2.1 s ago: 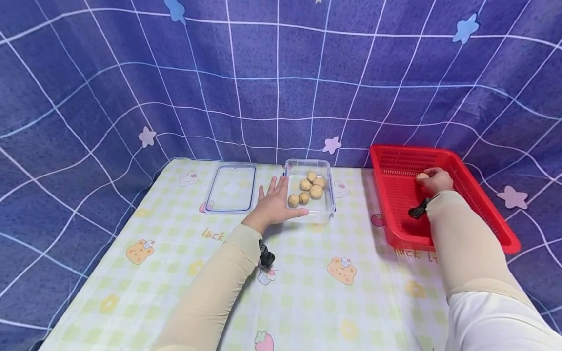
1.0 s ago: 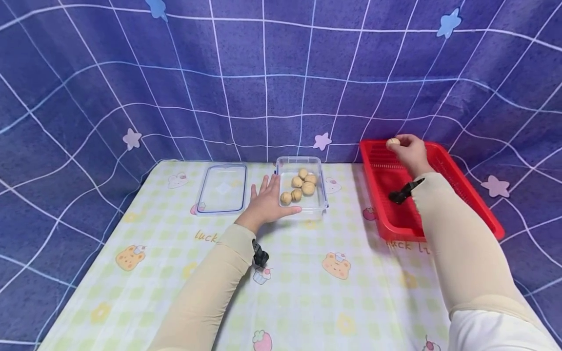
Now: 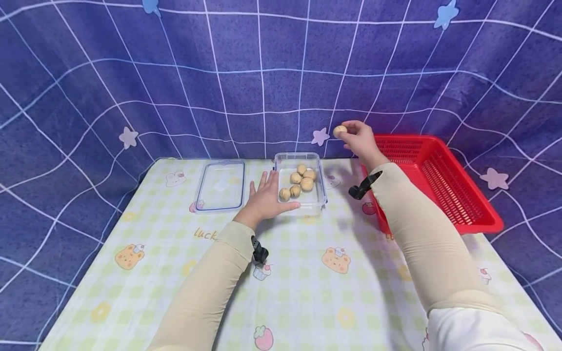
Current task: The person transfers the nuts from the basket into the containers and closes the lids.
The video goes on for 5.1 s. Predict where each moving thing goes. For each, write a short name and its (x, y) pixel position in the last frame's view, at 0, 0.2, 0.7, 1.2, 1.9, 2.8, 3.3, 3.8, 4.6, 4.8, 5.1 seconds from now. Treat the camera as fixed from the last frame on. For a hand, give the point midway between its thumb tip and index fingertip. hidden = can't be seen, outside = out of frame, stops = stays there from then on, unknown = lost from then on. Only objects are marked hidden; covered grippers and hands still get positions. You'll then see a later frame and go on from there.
tan walnut: (340, 131) (331, 132) (311, 142) (299, 153) (293, 184) stops
right hand: (333, 129) (324, 131) (305, 140) (293, 152) (292, 151) (288, 147) (257, 148) (236, 167) (233, 187) (233, 186) (231, 181)

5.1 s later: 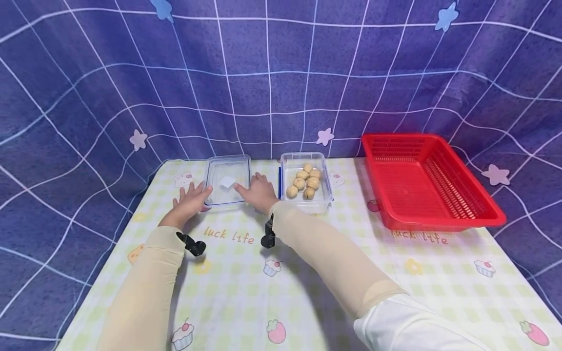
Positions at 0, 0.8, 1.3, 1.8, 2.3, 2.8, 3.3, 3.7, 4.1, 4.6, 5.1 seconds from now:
clear plastic lid with blue rim: (228, 180) (242, 174) (262, 168) (284, 159) (293, 152) (298, 151) (302, 146) (305, 147) (308, 155) (308, 161) (308, 166)
left hand: (200, 184) (209, 183) (228, 175) (246, 169) (254, 162) (256, 154) (260, 147) (262, 151) (264, 154) (267, 157) (268, 162)
right hand: (238, 181) (260, 166) (278, 159) (296, 159) (305, 155) (310, 148) (315, 144) (317, 147) (318, 152) stops

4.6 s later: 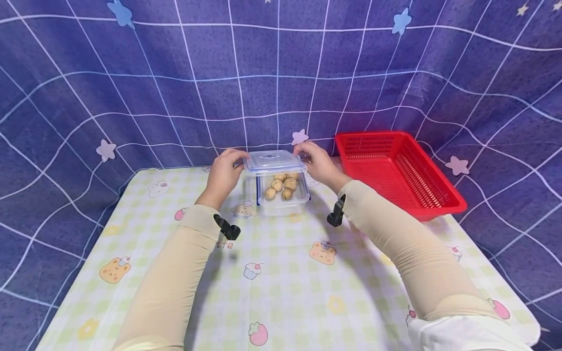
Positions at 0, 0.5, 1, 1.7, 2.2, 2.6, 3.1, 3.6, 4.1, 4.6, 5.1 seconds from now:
clear plastic lid with blue rim: (274, 162) (276, 167) (281, 171) (282, 175) stops
left hand: (241, 161) (243, 165) (249, 171) (250, 172) (251, 171) (251, 168) (249, 172) (251, 173) (250, 170) (256, 170) (256, 170)
right hand: (293, 159) (294, 155) (300, 161) (303, 166) (302, 165) (305, 164) (307, 164) (307, 167) (300, 166) (293, 165) (294, 166)

